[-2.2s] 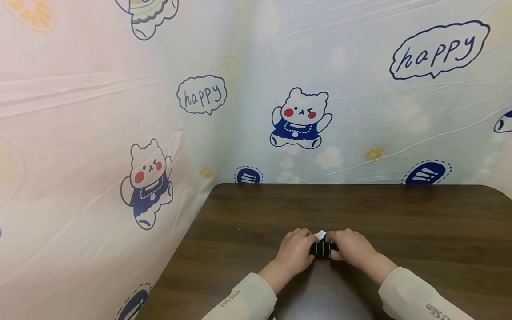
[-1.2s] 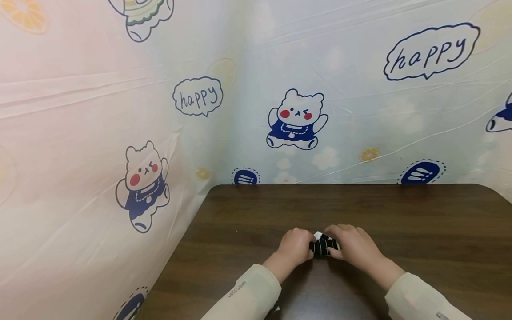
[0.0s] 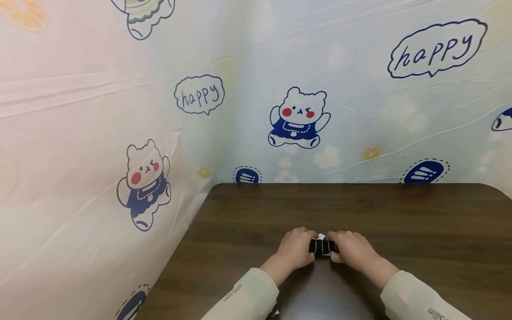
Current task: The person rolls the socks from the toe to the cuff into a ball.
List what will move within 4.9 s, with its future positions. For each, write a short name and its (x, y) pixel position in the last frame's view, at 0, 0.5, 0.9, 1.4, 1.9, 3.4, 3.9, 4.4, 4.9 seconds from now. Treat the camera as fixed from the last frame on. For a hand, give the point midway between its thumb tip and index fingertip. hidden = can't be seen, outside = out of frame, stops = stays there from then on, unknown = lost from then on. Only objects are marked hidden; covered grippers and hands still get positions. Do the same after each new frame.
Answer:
black and white striped socks: (322, 246) (324, 247) (325, 248) (327, 249) (328, 253) (326, 256) (326, 253) (331, 227) (334, 218)
left hand: (307, 247) (312, 244) (310, 249) (307, 247) (307, 254) (310, 255) (311, 243) (307, 225) (314, 226)
right hand: (324, 249) (326, 252) (326, 253) (324, 251) (318, 247) (318, 260) (318, 258) (325, 232) (327, 222)

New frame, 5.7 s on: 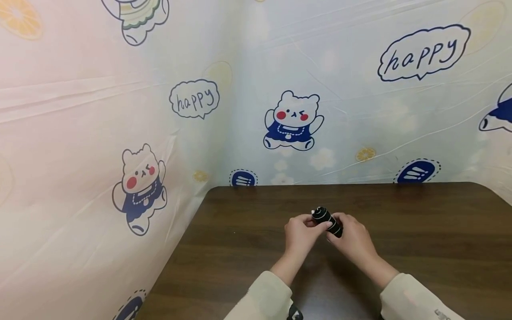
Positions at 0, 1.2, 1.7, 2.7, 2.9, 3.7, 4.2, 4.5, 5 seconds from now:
black and white striped socks: (328, 222) (318, 234) (320, 242) (321, 231) (321, 230) (323, 236) stops
left hand: (318, 222) (310, 228) (310, 238) (306, 226) (306, 225) (316, 235) (314, 237) (312, 237) (310, 233)
right hand: (323, 226) (319, 224) (321, 228) (323, 226) (322, 227) (322, 232) (320, 235) (321, 236) (327, 230)

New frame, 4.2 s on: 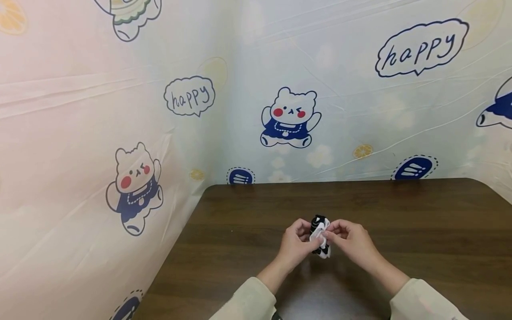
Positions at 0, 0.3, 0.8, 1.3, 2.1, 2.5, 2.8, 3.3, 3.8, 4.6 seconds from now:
black and white striped socks: (320, 236) (318, 236) (319, 234) (321, 239) (325, 251) (326, 253) (326, 254) (327, 253) (328, 247) (333, 242)
left hand: (312, 235) (310, 236) (307, 232) (311, 234) (316, 244) (317, 248) (316, 248) (318, 249) (313, 238) (319, 236)
right hand: (318, 233) (318, 235) (324, 229) (324, 231) (317, 232) (317, 230) (317, 229) (320, 228) (320, 224) (324, 223)

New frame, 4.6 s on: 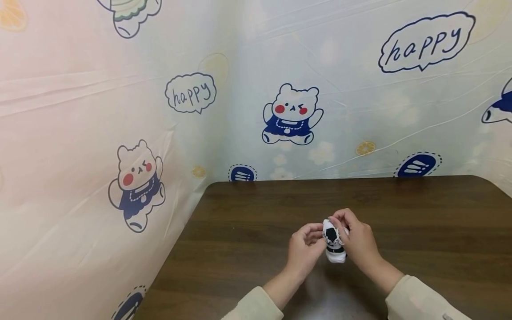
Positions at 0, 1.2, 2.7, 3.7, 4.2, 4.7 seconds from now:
black and white striped socks: (334, 240) (335, 248) (330, 229) (332, 237) stops
left hand: (320, 233) (323, 235) (311, 223) (318, 226) (319, 226) (318, 218)
right hand: (326, 221) (326, 239) (339, 229) (338, 243) (337, 241) (335, 238)

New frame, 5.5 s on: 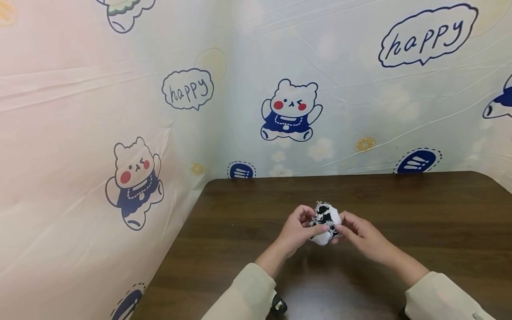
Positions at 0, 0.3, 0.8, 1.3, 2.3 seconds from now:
right hand: (327, 228) (327, 227) (330, 223) (329, 217) (329, 222)

